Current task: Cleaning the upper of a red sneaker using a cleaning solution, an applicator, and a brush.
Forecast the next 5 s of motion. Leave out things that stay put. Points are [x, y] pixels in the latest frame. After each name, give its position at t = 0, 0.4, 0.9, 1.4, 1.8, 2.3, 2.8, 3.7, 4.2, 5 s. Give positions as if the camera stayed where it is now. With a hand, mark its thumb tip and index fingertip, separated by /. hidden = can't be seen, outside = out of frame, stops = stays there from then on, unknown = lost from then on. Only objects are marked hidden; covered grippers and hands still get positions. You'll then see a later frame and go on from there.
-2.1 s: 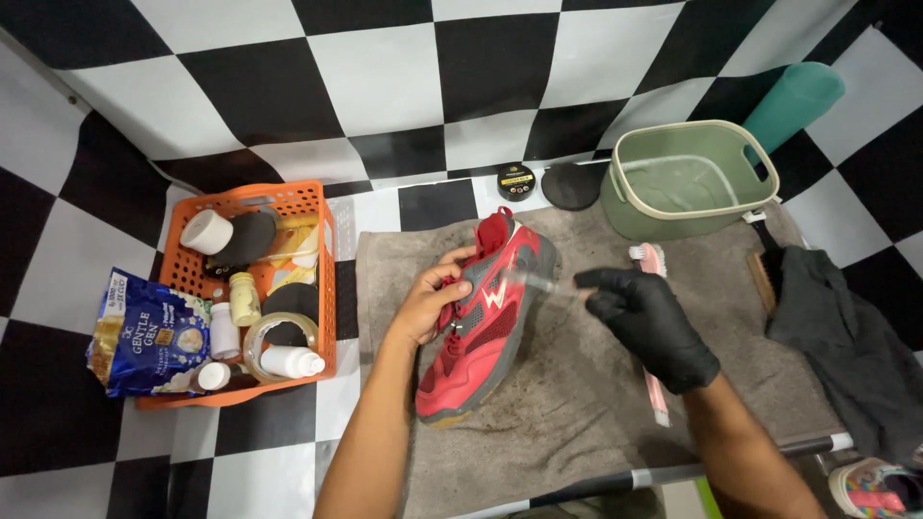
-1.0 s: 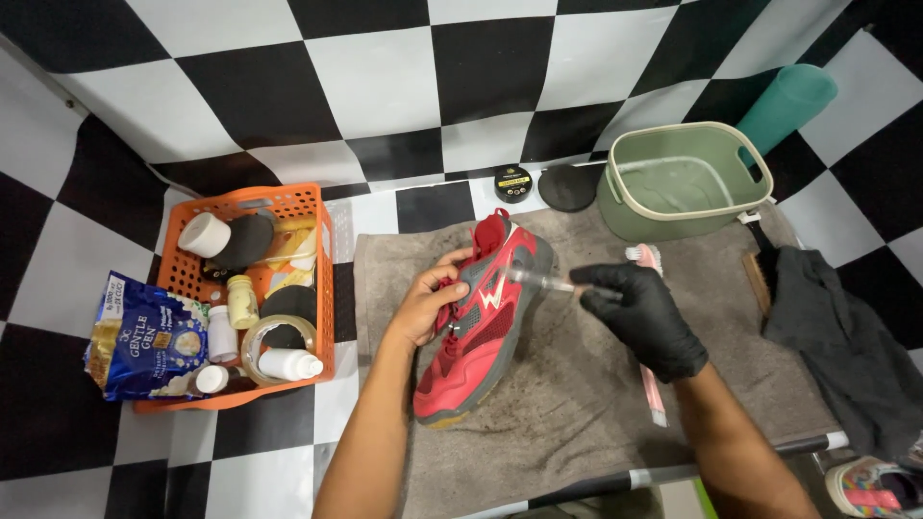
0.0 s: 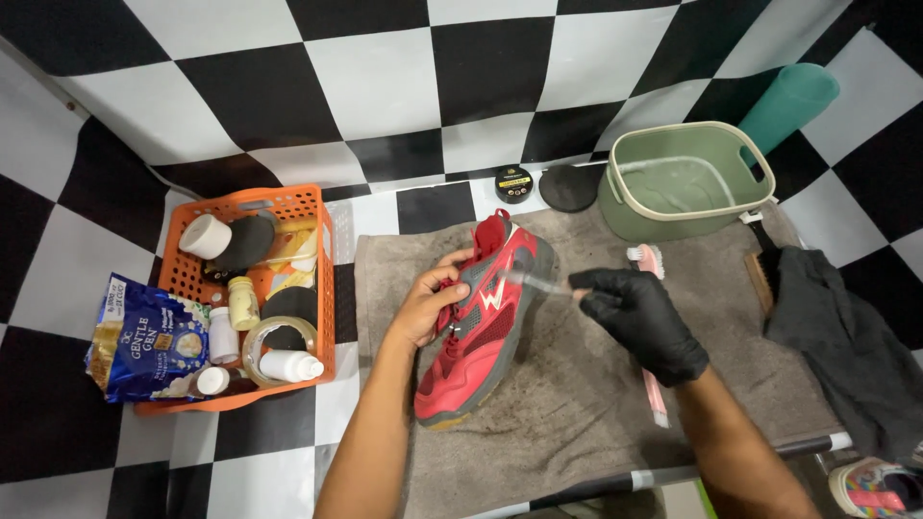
clear gray toothbrush: [555, 288] [552, 294] [558, 276] [550, 291] [550, 293] [677, 189] [709, 192] [558, 296] [551, 292] [549, 319]
right hand: [574, 300]/[570, 279] [575, 306]/[567, 286] [578, 292]/[575, 273] [572, 305]/[565, 283] [570, 307]/[565, 284] [687, 197]/[683, 185] [720, 213]/[721, 192] [582, 319]/[570, 294] [581, 316]/[566, 290] [575, 336]/[561, 311]

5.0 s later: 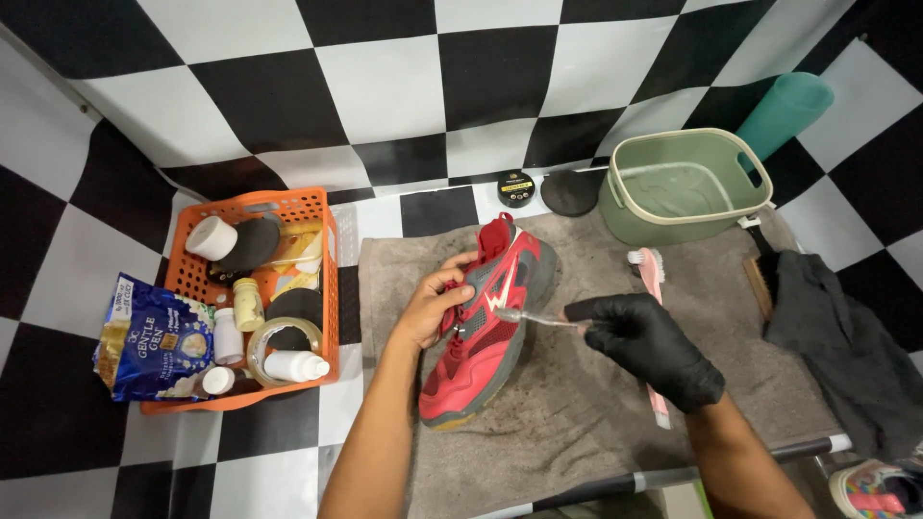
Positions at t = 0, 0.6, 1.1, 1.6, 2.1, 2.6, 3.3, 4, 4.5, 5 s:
clear gray toothbrush: [552, 320] [550, 315] [551, 311] [553, 302] [548, 320] [552, 300] stops
left hand: [480, 295]/[466, 297] [480, 295]/[464, 296] [480, 295]/[465, 297] [478, 294]/[465, 297] [478, 294]/[465, 298] [480, 294]/[465, 298] [480, 295]/[467, 299] [472, 284]/[464, 255] [344, 387]/[299, 338] [334, 393]/[316, 347]
right hand: [579, 337]/[564, 313] [579, 328]/[567, 307] [584, 331]/[571, 305] [585, 321]/[568, 293] [579, 335]/[564, 312] [582, 321]/[570, 298] [580, 328]/[566, 302] [576, 319]/[567, 297] [567, 322]/[567, 300] [569, 324]/[566, 303]

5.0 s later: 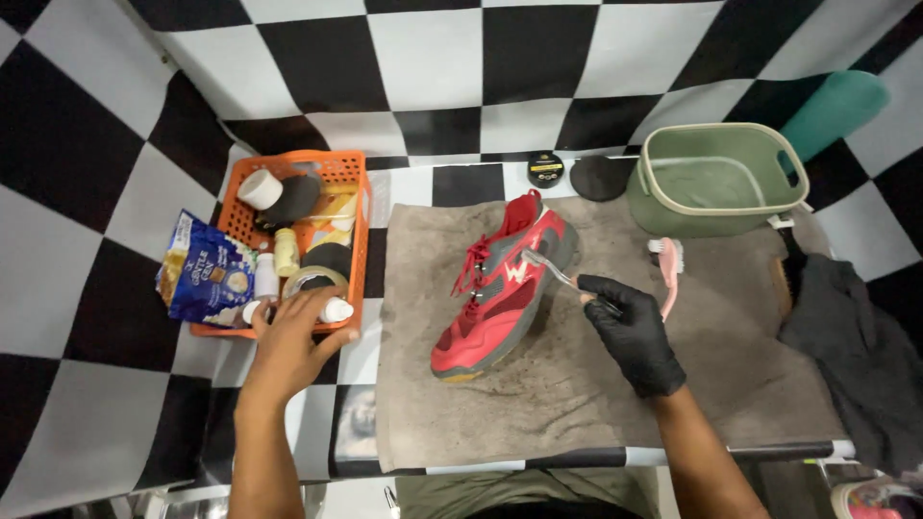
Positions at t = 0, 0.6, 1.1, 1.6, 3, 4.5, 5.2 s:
clear gray toothbrush: [561, 275] [559, 273] [559, 272] [559, 273] [558, 273] [704, 208] [559, 305]
white spray bottle: [326, 308] [358, 320] [457, 313] [462, 350] [295, 298] stops
left hand: [355, 334]/[343, 291] [345, 327]/[387, 307] [494, 310]/[468, 347] [490, 327]/[463, 367] [307, 296]/[264, 279] [490, 253]/[486, 269] [493, 267]/[483, 265]
right hand: [581, 297]/[580, 278] [573, 296]/[576, 276] [573, 293]/[576, 274] [575, 294]/[576, 274] [576, 297]/[576, 277] [721, 229]/[717, 214] [587, 314]/[576, 296]

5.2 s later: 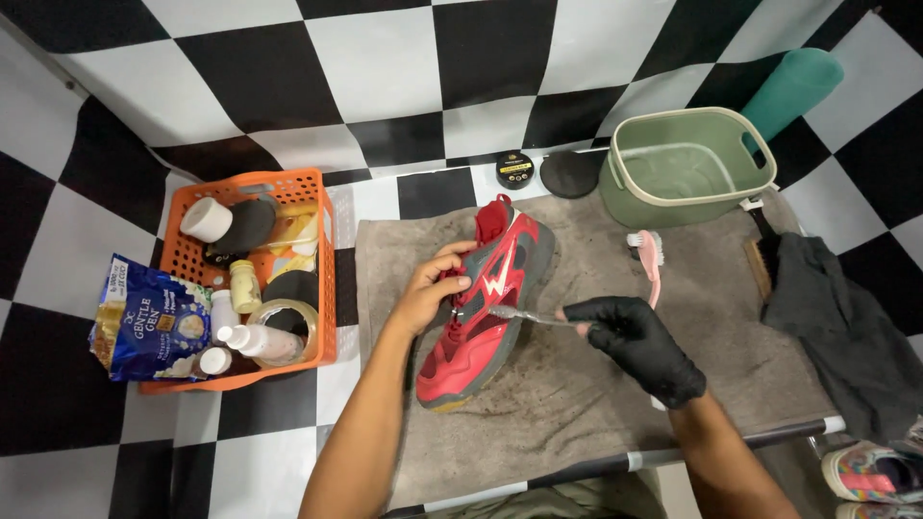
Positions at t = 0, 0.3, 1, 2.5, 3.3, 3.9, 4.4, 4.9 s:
clear gray toothbrush: [545, 319] [554, 291] [557, 290] [539, 296] [540, 291] [546, 303] [549, 295] [557, 288]
right hand: [575, 325]/[561, 308] [580, 307]/[570, 286] [579, 308]/[569, 285] [562, 307]/[556, 287] [560, 303]/[553, 286] [570, 311]/[562, 293] [584, 313]/[576, 294] [590, 303]/[576, 280]

